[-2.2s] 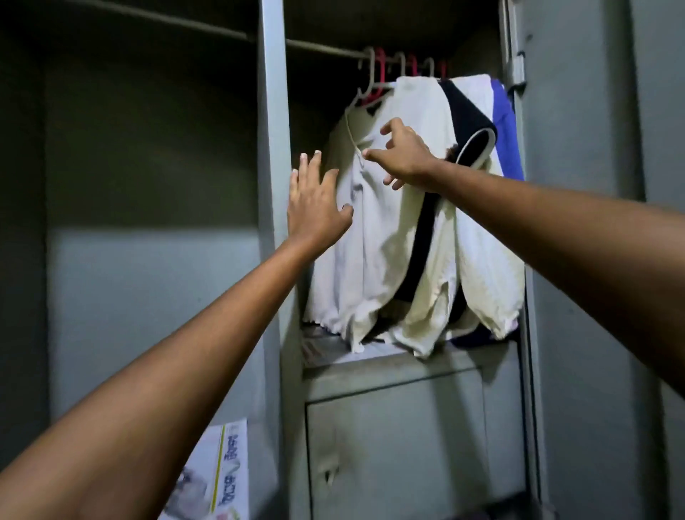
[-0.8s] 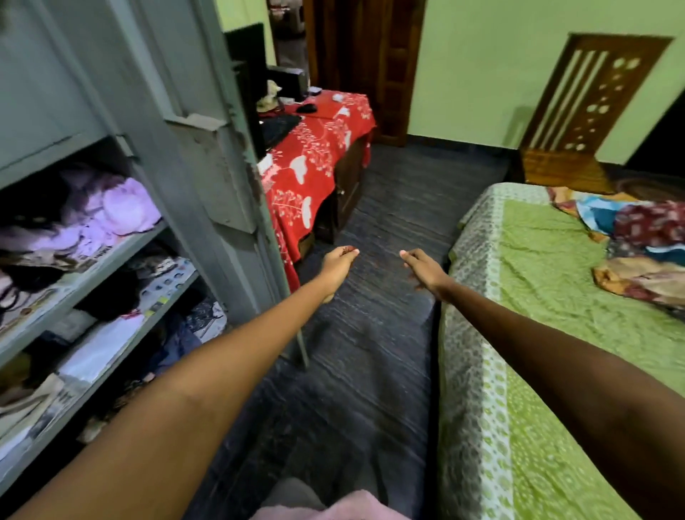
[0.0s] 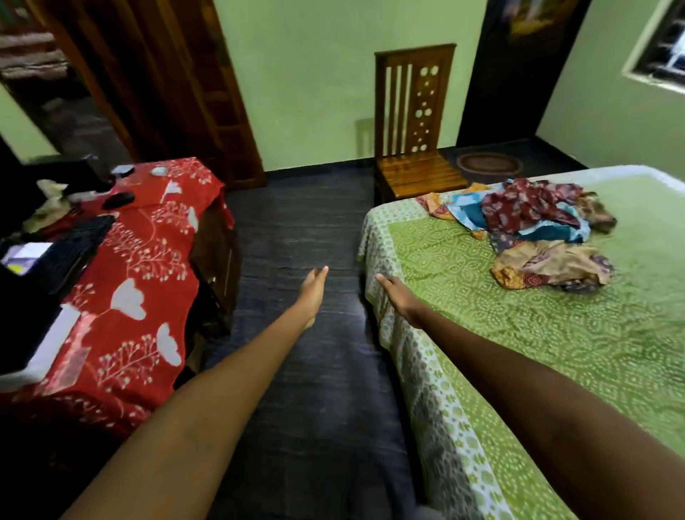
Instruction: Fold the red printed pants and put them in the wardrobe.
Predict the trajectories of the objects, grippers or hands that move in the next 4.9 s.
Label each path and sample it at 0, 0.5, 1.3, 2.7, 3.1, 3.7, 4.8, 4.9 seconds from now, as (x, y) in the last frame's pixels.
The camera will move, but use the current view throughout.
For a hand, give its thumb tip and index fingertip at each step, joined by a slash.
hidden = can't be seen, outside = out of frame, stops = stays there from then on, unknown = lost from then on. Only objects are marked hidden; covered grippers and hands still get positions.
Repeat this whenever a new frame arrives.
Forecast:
red printed garment: (528, 205) (528, 205) (528, 205) (527, 196) (516, 202) (486, 223) (519, 155) (525, 155)
left hand: (329, 264)/(318, 268) (400, 208)/(396, 216) (485, 182)/(482, 189) (497, 197)/(497, 202) (501, 198)/(496, 204) (464, 211)/(466, 222) (560, 88)/(556, 102) (560, 83)/(552, 97)
right hand: (379, 274)/(383, 292) (450, 222)/(450, 238) (504, 197)/(500, 211) (540, 201)/(556, 202) (477, 221)/(476, 223) (478, 225)/(473, 227) (539, 124)/(542, 124) (551, 116)/(550, 116)

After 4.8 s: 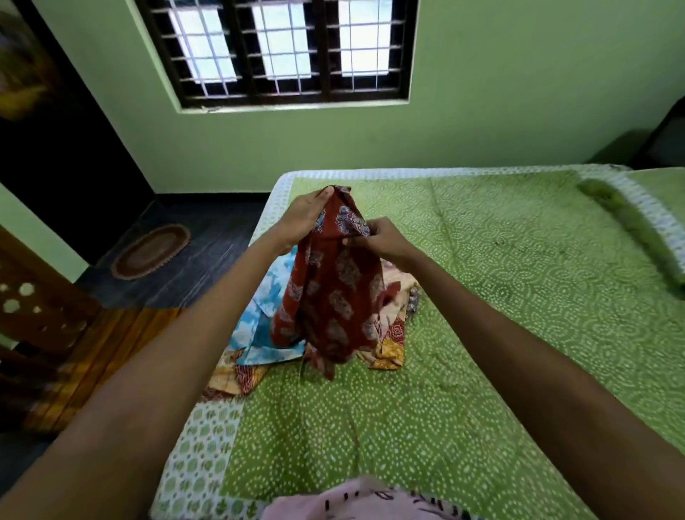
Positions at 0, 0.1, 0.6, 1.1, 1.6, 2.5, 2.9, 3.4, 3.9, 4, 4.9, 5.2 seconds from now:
red printed garment: (334, 281) (343, 277) (372, 249) (353, 258) (373, 248) (373, 286) (384, 271) (384, 258) (381, 261) (384, 241) (393, 287) (392, 279)
left hand: (328, 191)/(338, 208) (320, 185)/(328, 206) (358, 243)/(359, 235) (347, 161)/(375, 187) (357, 155)/(385, 181) (343, 229)/(347, 232) (339, 221)/(346, 227) (322, 201)/(325, 201) (300, 167)/(306, 168) (304, 148)/(310, 149) (328, 200)/(330, 202) (317, 185)/(318, 187)
right hand: (345, 243)/(345, 239) (352, 227)/(351, 228) (414, 113)/(403, 119) (422, 237)/(414, 273) (399, 247)/(383, 253) (436, 239)/(427, 244) (450, 238)/(444, 240) (494, 205)/(491, 205) (512, 201)/(508, 205) (518, 169)/(514, 176) (501, 234)/(496, 236) (525, 238)/(518, 234)

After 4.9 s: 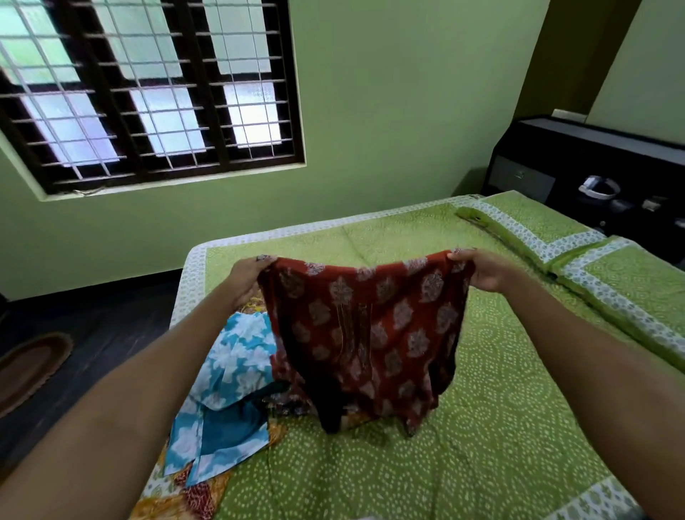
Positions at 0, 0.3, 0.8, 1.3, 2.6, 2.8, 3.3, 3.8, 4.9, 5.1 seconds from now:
red printed garment: (362, 332) (358, 324) (364, 333) (362, 339) (369, 342) (369, 361) (377, 358) (372, 362) (361, 347) (371, 340)
left hand: (277, 262)/(280, 264) (264, 250)/(267, 252) (257, 261)/(255, 261) (282, 294)/(281, 283) (371, 248)/(382, 252) (379, 257)/(388, 259) (386, 263)/(385, 253) (350, 279)/(358, 269) (330, 264)/(329, 265) (330, 264)/(328, 265)
right hand: (442, 260)/(438, 263) (458, 260)/(452, 258) (473, 258)/(474, 251) (479, 282)/(461, 259) (385, 268)/(376, 263) (385, 268)/(385, 265) (385, 265)/(389, 263) (402, 304)/(402, 296) (417, 326)/(427, 320) (432, 275)/(446, 291)

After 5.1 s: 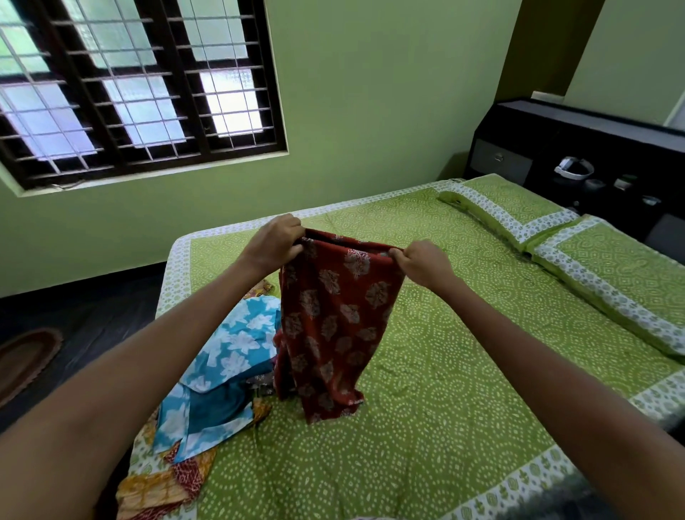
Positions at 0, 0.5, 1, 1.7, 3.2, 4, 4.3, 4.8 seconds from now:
red printed garment: (334, 316) (328, 328) (344, 288) (393, 277) (507, 217) (475, 349) (471, 352) (471, 352)
left hand: (293, 247)/(291, 247) (294, 259)/(292, 258) (294, 204)/(287, 210) (358, 191)/(346, 197) (486, 188)/(489, 187) (453, 412)/(445, 410) (472, 389)/(467, 372) (472, 402)/(459, 380)
right hand: (391, 254)/(405, 270) (380, 301)/(388, 290) (419, 197)/(417, 205) (483, 192)/(479, 197) (570, 201)/(563, 202) (519, 438)/(516, 441) (484, 414)/(486, 397) (479, 358)/(489, 347)

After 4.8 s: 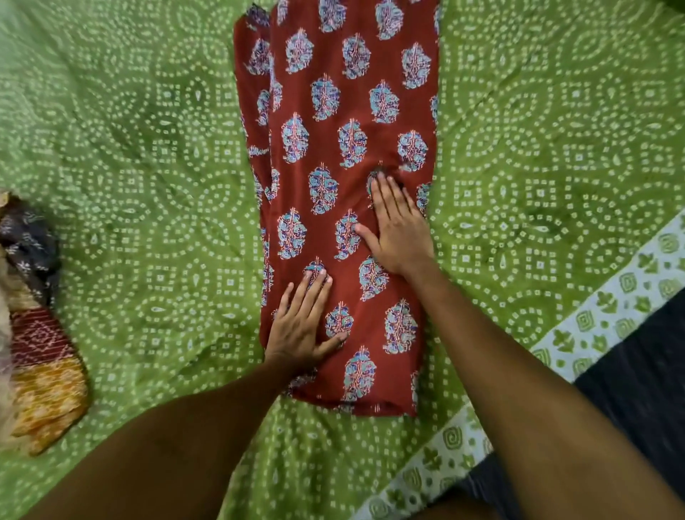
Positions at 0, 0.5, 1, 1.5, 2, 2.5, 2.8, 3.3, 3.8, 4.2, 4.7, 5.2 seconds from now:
red printed garment: (340, 198) (340, 198) (340, 198) (349, 225) (353, 225) (354, 227) (349, 230) (344, 230) (352, 229) (355, 226) (345, 229) (338, 228)
left hand: (347, 323)/(325, 276) (342, 321)/(326, 279) (282, 294)/(269, 257) (264, 242)/(271, 239) (276, 222)/(271, 226) (226, 163)/(211, 153) (165, 142)/(165, 145) (85, 142)/(75, 142) (304, 220)/(308, 238) (304, 176)/(315, 182) (224, 131)/(233, 139) (98, 145)/(88, 130)
right hand: (358, 217)/(382, 177) (361, 245)/(396, 220) (338, 285)/(373, 277) (310, 263)/(298, 274) (294, 272)/(300, 277) (299, 275)/(297, 283) (299, 274)/(296, 284) (279, 262)/(301, 278) (343, 260)/(326, 264) (346, 260)/(334, 256) (324, 260)/(313, 272) (317, 261)/(325, 262)

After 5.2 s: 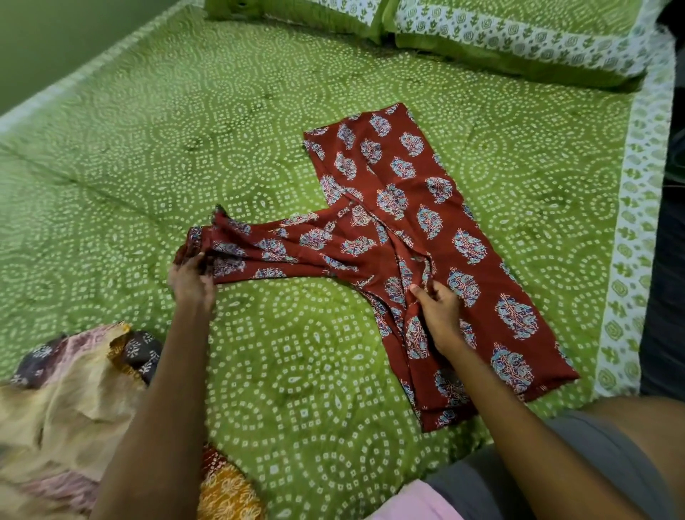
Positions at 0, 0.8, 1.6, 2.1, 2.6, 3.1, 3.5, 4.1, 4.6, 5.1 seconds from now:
red printed garment: (407, 262) (392, 258) (378, 259) (359, 260) (345, 237) (341, 243) (340, 241) (352, 256) (349, 255) (339, 258)
left hand: (199, 258)/(192, 248) (195, 244)/(197, 240) (203, 264)/(197, 252) (193, 262)/(197, 243) (202, 261)/(181, 244) (199, 261)/(181, 244) (199, 260)/(180, 242) (199, 265)/(180, 247) (195, 263)/(170, 246) (199, 266)/(188, 235)
right hand: (413, 285)/(415, 287) (347, 291)/(345, 285) (340, 239)/(331, 225) (323, 211)/(326, 215) (217, 231)/(226, 226) (209, 219)/(214, 209) (198, 232)/(200, 228) (347, 214)/(342, 210) (340, 207)/(346, 205) (276, 239)/(276, 233)

